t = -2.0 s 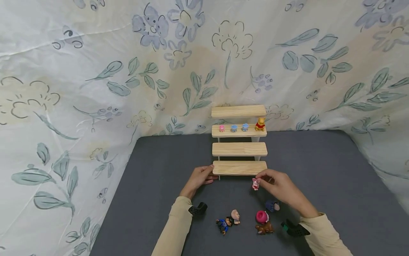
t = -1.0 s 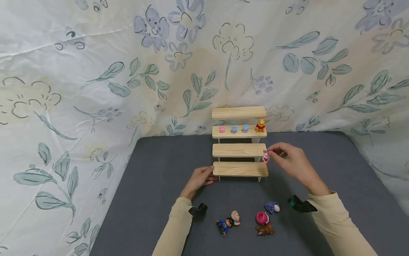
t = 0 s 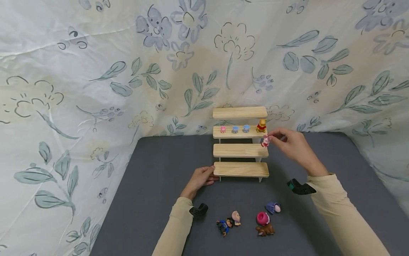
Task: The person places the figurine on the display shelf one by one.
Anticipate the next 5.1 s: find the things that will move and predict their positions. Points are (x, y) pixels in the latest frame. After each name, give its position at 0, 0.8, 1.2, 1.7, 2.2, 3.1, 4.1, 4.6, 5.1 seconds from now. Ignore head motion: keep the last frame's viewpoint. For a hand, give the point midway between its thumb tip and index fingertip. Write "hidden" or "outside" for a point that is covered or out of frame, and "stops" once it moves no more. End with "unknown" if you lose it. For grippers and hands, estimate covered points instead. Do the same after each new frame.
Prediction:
right hand: (271, 137) (268, 139) (266, 141) (267, 142) (266, 143) (269, 142) (253, 169) (246, 183) (239, 194)

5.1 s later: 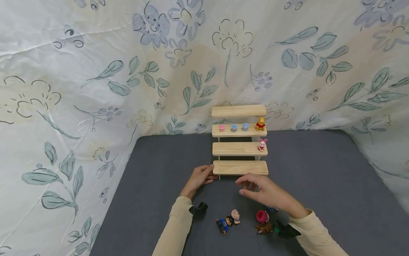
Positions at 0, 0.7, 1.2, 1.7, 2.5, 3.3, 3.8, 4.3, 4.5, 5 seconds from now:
pale peach round-headed figurine: (235, 215) (235, 215) (235, 215) (235, 215) (237, 212) (238, 206) (239, 203) (241, 196) (242, 193) (244, 185)
right hand: (239, 189) (241, 196) (239, 204) (236, 209) (236, 214) (235, 208) (236, 204) (240, 197) (241, 194) (243, 186)

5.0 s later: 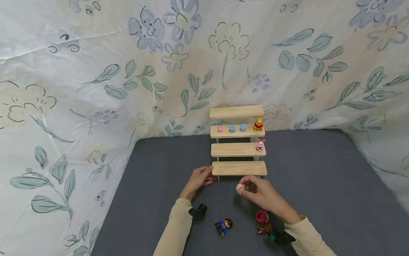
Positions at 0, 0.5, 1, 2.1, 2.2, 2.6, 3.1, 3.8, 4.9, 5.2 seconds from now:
pale peach round-headed figurine: (240, 189) (242, 181) (243, 178) (246, 160) (245, 157) (244, 149) (243, 144) (244, 144) (245, 148) (245, 150)
right hand: (239, 190) (240, 182) (241, 180) (245, 162) (246, 159) (244, 150) (243, 145) (243, 144) (245, 148) (245, 149)

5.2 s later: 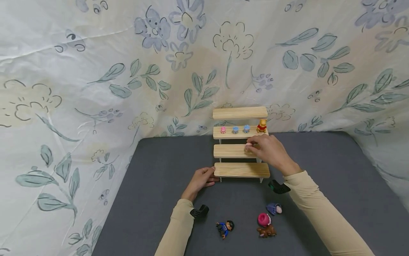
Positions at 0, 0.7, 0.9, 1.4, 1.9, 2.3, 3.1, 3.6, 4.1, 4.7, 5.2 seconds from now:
right hand: (248, 148) (246, 146) (246, 144) (246, 141) (245, 139) (242, 141) (231, 161) (226, 174) (224, 187) (225, 196) (226, 204)

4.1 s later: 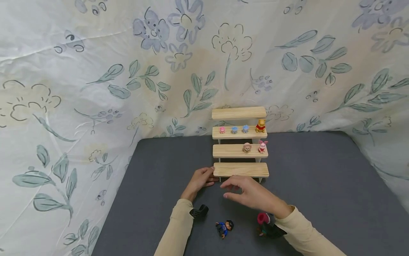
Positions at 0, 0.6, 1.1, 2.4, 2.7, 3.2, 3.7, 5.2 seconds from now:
black-haired figurine in blue: (224, 228) (224, 228) (224, 228) (224, 228) (223, 226) (222, 224) (223, 215) (229, 188)
right hand: (224, 193) (224, 202) (225, 209) (224, 225) (226, 227) (225, 224) (229, 214) (231, 185)

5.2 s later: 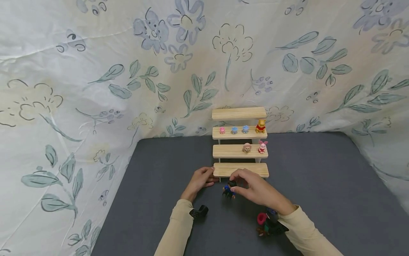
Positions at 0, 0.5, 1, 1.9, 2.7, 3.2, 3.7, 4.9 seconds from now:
black-haired figurine in blue: (229, 189) (230, 174) (229, 165) (230, 151) (231, 148) stops
right hand: (231, 186) (232, 173) (232, 162) (232, 148) (233, 144) stops

